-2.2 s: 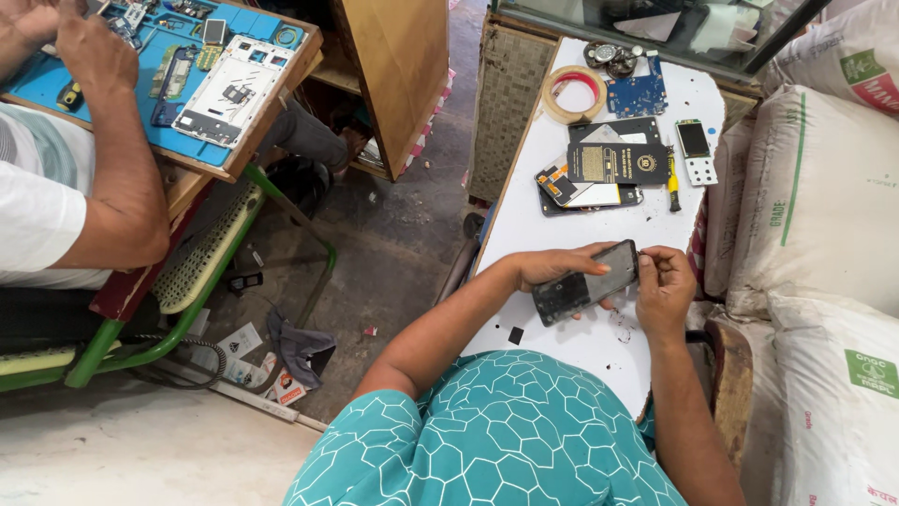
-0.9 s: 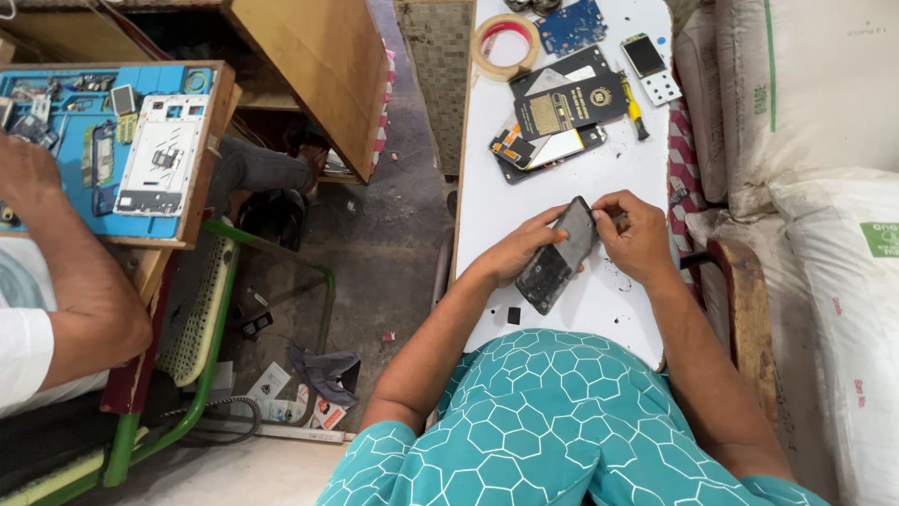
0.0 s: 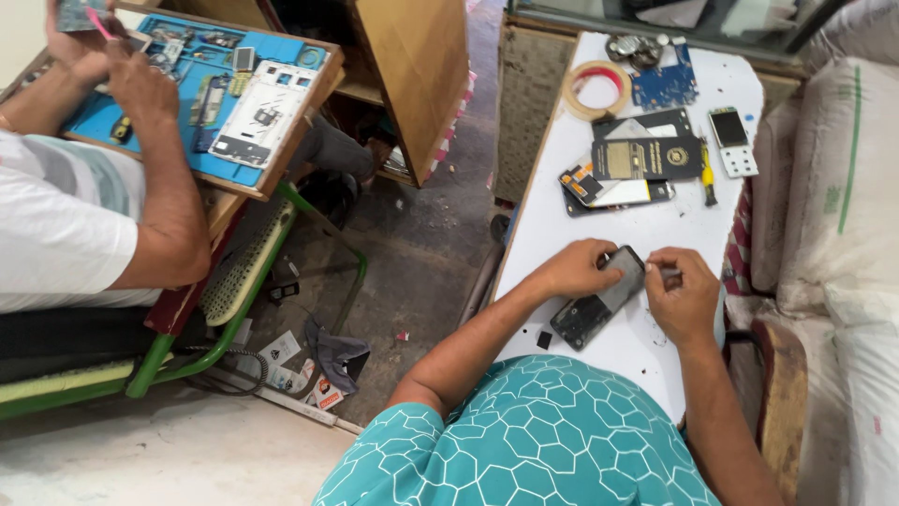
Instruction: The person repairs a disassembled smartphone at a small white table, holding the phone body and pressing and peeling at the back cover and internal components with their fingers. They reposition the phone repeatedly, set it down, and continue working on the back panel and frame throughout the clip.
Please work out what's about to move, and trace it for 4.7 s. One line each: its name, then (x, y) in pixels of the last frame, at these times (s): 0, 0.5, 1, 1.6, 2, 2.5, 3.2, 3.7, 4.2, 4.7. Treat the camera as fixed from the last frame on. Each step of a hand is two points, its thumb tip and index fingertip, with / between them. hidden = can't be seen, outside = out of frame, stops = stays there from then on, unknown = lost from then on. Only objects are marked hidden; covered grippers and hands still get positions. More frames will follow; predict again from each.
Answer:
left hand: (619, 273)/(616, 261) (620, 261)/(606, 234) (619, 266)/(609, 242) stops
right hand: (651, 265)/(652, 258) (652, 251)/(651, 243) (634, 243)/(632, 238) (628, 245)/(628, 237) (629, 246)/(632, 240) (634, 246)/(634, 242) (633, 247)/(634, 243) (633, 247)/(634, 242) (633, 248)/(634, 243) (636, 254)/(639, 248)

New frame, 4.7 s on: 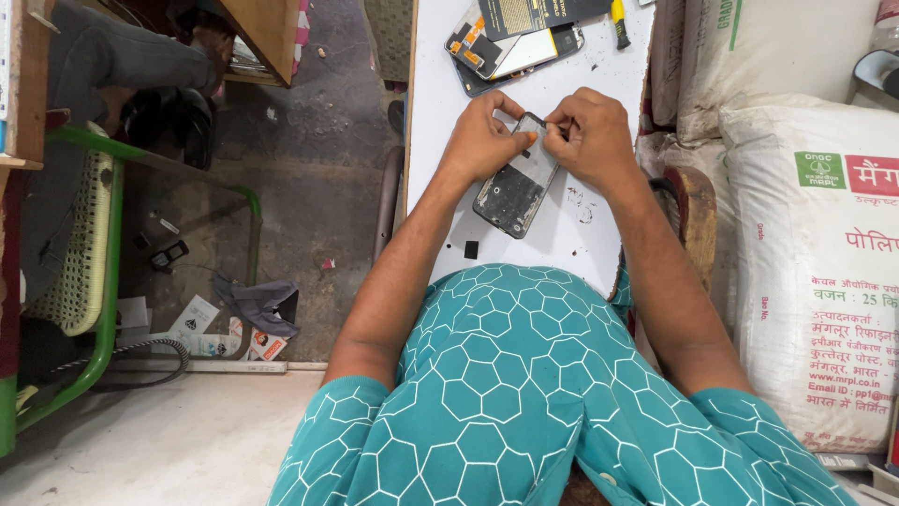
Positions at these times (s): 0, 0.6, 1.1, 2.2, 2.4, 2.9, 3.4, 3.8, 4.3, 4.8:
black and grey smartphone body: (520, 177) (530, 158) (548, 143) (661, 91) (675, 90) (673, 118) (615, 132) (600, 127) (624, 112) (615, 122)
left hand: (531, 138)/(517, 118) (528, 118)/(512, 88) (538, 110)/(525, 80) (553, 147)/(558, 129) (560, 152)/(562, 129) (500, 165)/(496, 137) (426, 164)/(419, 152) (419, 165)/(412, 146) (442, 164)/(429, 148) (443, 164)/(428, 147)
right hand: (548, 127)/(550, 120) (590, 105)/(595, 99) (598, 169)/(598, 163) (684, 150)/(677, 144) (698, 146)/(694, 138) (683, 163)/(689, 159) (645, 166)/(650, 165) (632, 166)/(636, 164) (654, 141)/(661, 140) (644, 141)/(649, 139)

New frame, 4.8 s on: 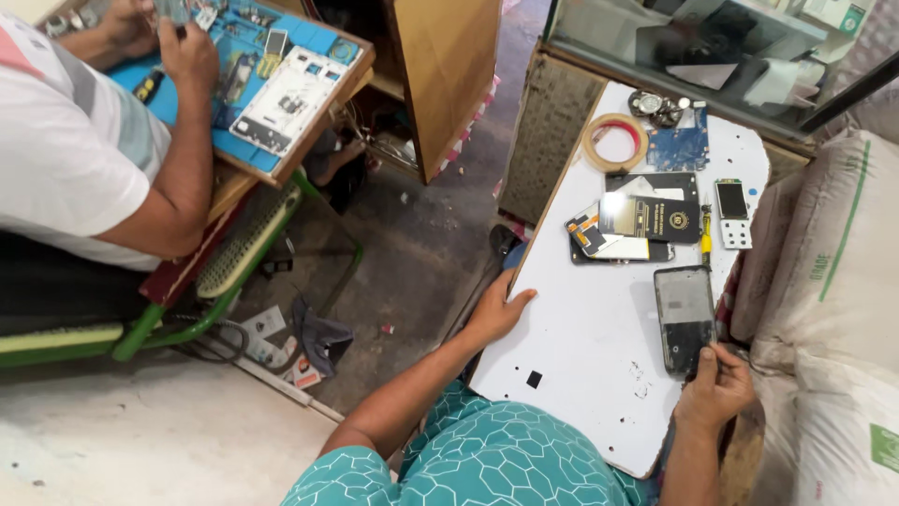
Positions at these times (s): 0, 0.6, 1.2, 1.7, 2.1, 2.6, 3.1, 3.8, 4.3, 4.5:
black and grey smartphone body: (685, 319) (674, 316) (674, 315) (680, 313) (685, 317) (668, 316) (653, 319) (649, 318) (663, 316) (661, 318)
left hand: (531, 293)/(524, 275) (531, 293)/(519, 270) (532, 291)/(521, 268) (523, 285)/(518, 267) (524, 285)/(517, 275) (523, 284)/(516, 276) (528, 277)/(521, 270) (533, 290)/(514, 274) (538, 289)/(520, 257) (539, 292)/(520, 258)
right hand: (707, 345)/(712, 345) (700, 337)/(706, 334) (700, 336)/(704, 333) (701, 335)/(706, 334) (699, 340)/(702, 336) (682, 343)/(690, 342) (670, 342)/(675, 339) (676, 350)/(677, 343) (690, 351)/(695, 346) (686, 350)/(690, 348)

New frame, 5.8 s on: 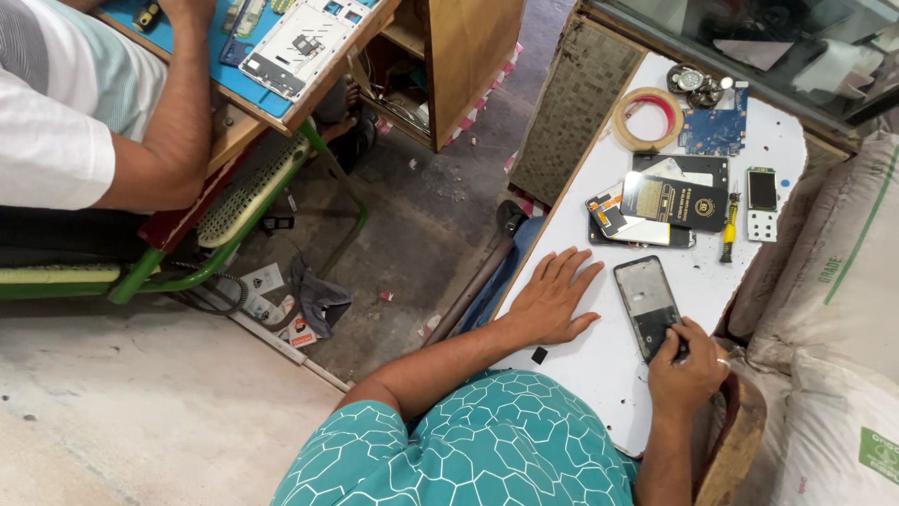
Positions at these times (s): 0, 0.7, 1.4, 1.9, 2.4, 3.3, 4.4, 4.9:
black and grey smartphone body: (650, 308) (633, 312) (642, 323) (643, 323) (642, 322) (646, 322) (645, 327) (647, 330)
left hand: (595, 317)/(598, 263) (594, 320)/(610, 290) (598, 334)/(615, 302) stops
right hand: (674, 332)/(676, 329) (669, 333)/(672, 330) (649, 284)/(654, 282) (643, 282)/(647, 281) (640, 283)/(644, 282) (644, 281)/(647, 280) (631, 284)/(634, 282) (637, 284)/(641, 281)

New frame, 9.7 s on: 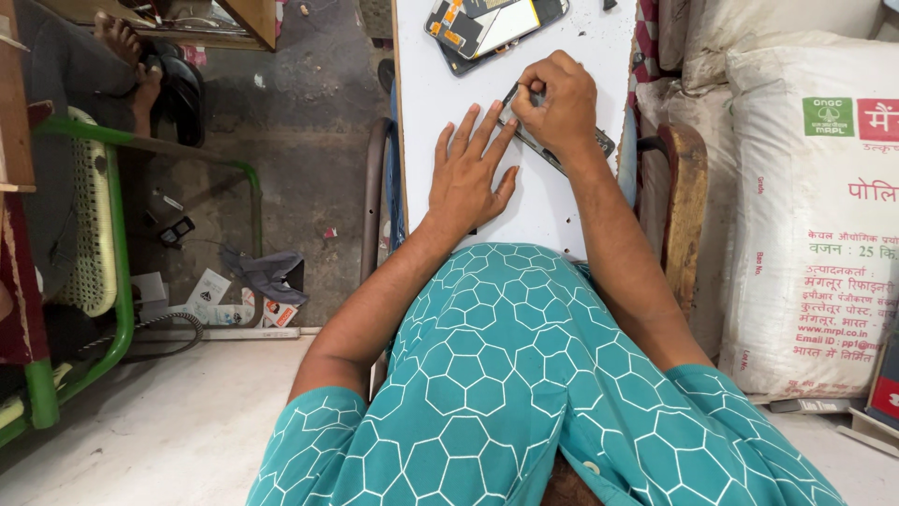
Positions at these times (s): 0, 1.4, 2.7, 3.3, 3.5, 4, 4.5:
left hand: (512, 171)/(514, 121) (508, 169)/(510, 120) (526, 108)/(512, 87) (529, 88)/(518, 82) (525, 86)/(520, 79) (532, 74)/(528, 73) (524, 83)/(525, 72)
right hand: (521, 89)/(525, 85) (548, 74)/(547, 69) (539, 162)/(581, 109) (536, 163)/(577, 113) stops

